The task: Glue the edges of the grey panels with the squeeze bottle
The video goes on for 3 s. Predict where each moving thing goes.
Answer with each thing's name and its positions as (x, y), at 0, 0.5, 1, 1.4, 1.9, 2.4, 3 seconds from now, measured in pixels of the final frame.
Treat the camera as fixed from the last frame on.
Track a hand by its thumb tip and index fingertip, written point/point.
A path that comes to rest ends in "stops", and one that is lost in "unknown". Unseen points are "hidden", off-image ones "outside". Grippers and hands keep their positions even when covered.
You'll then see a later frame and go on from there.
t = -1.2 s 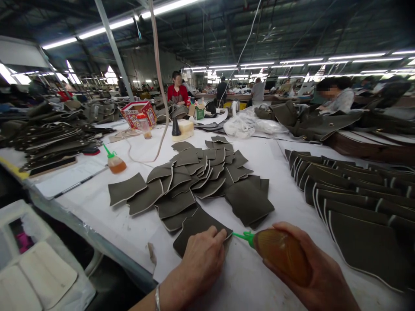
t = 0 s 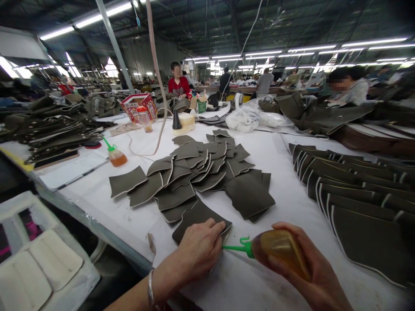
amber squeeze bottle with green nozzle: (279, 251) (278, 259) (277, 265) (280, 262) (279, 275) (283, 250) (282, 257)
right hand: (273, 244)/(279, 227) (270, 259)/(274, 237) (271, 266)/(273, 244) (274, 265)/(277, 242) (274, 271)/(278, 244) (276, 252)/(283, 232) (276, 251)/(283, 232)

